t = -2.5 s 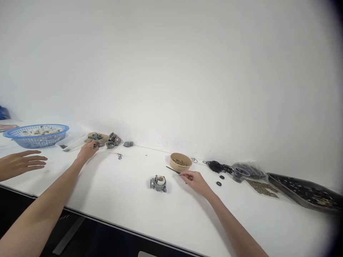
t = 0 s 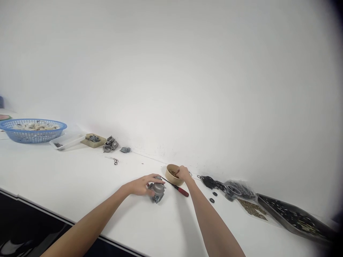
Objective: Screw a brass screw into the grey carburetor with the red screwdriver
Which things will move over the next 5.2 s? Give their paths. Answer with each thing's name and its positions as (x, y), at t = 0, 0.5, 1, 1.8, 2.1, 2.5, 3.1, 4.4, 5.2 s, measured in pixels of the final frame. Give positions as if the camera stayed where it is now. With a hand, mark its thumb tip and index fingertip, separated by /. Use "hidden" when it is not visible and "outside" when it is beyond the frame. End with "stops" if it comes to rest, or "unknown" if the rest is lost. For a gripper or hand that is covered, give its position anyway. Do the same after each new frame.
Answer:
grey carburetor body: (156, 195) (157, 193) (157, 193) (157, 193) (157, 193) (157, 194) (157, 189) (153, 187) (152, 187)
small brass screw: hidden (157, 171) (156, 179) (153, 186) (153, 187) hidden hidden hidden hidden
small brass screw: hidden (159, 171) (166, 173) (165, 185) (165, 186) (165, 188) hidden hidden hidden
left hand: (155, 196)/(164, 183) (158, 173)/(158, 167) (157, 180)/(157, 177) (152, 186)/(154, 186) (152, 186)/(154, 186) (154, 191)/(155, 181) (161, 200)/(163, 182) (158, 197)/(155, 182) (158, 197)/(155, 182)

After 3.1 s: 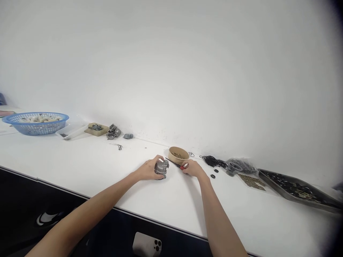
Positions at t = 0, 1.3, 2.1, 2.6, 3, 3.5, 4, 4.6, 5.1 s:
left hand: (164, 178)/(165, 162) (161, 175)/(158, 163) stops
right hand: (184, 170)/(182, 167) (189, 155)/(189, 157) (186, 156)/(186, 158) (185, 158)/(184, 159) (183, 162)/(183, 161) (183, 162)/(183, 164) stops

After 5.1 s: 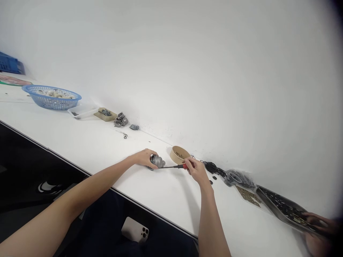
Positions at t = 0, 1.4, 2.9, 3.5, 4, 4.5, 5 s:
grey carburetor body: (154, 160) (155, 160) (156, 158) (156, 158) (156, 159) (162, 158) (163, 160)
grey carburetor bowl cover: (160, 162) (160, 161) (160, 159) (159, 159) (160, 159) (167, 160) (169, 162)
red-handled screwdriver: (179, 166) (181, 161) (179, 159) (179, 159) (179, 159) (188, 161) (189, 161)
left hand: (157, 169)/(158, 158) (156, 167)/(159, 157) (157, 166)/(159, 155) (156, 164)/(159, 154) (157, 164)/(159, 154) (164, 162)/(168, 155) (165, 166)/(170, 156)
right hand: (186, 161)/(184, 164) (186, 161)/(184, 160) (187, 158)/(183, 157) (186, 157)/(183, 156) (187, 155)/(184, 158) (195, 162)/(192, 160) (195, 162)/(193, 161)

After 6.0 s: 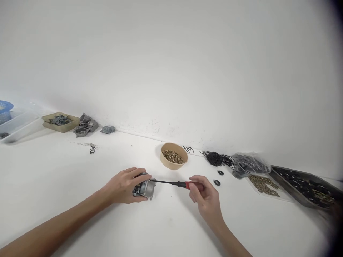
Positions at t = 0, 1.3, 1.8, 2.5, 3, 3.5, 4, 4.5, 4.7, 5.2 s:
grey carburetor body: (140, 188) (141, 186) (166, 210) (247, 179) (246, 181) (245, 183) (239, 189) stops
grey carburetor bowl cover: (150, 188) (150, 187) (178, 211) (253, 177) (251, 179) (249, 180) (242, 184) stops
red-handled screwdriver: (181, 184) (182, 176) (181, 175) (181, 175) (181, 175) (181, 175) (180, 175) (189, 168) (190, 168) (188, 166)
left hand: (145, 195)/(151, 177) (145, 191)/(150, 179) (160, 221)/(175, 225) (151, 226)/(135, 226) (151, 226)/(135, 226) (151, 224)/(134, 226) (142, 171)/(155, 179) (145, 182)/(141, 196) (147, 205)/(134, 207) (146, 203)/(135, 206)
right hand: (192, 184)/(191, 182) (187, 179)/(186, 175) (162, 227)/(175, 181) (236, 178)/(257, 172) unknown

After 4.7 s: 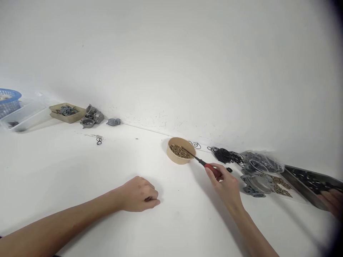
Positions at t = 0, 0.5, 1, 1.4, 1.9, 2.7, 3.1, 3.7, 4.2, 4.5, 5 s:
red-handled screwdriver: (202, 163) (200, 160) (200, 159) (201, 159) (202, 161) (202, 163) (200, 164) (201, 163) (201, 161) (200, 159) (195, 158)
right hand: (208, 168)/(209, 167) (209, 168)/(213, 163) (210, 165)/(214, 159) (211, 164)/(215, 159) (212, 166)/(214, 163) (209, 169)/(209, 167) (206, 170)/(206, 169) (209, 169)/(210, 166) (212, 168)/(218, 162) (213, 167)/(216, 161) (209, 167)/(211, 162)

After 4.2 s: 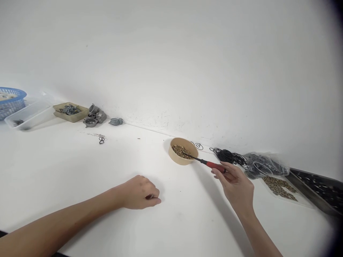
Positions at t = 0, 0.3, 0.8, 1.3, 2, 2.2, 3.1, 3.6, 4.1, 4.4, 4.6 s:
red-handled screwdriver: (204, 162) (203, 160) (198, 159) (199, 160) (197, 162) (198, 162) (199, 161) (198, 160) (192, 157) (197, 158) (197, 158)
right hand: (215, 169)/(221, 163) (216, 169)/(219, 162) (211, 169)/(213, 164) (211, 170)/(214, 166) (203, 174)/(207, 172) (202, 175)/(206, 173) (213, 169)/(215, 166) (214, 170)/(215, 163) (206, 168)/(204, 163) (213, 168)/(213, 162) (212, 168)/(213, 163)

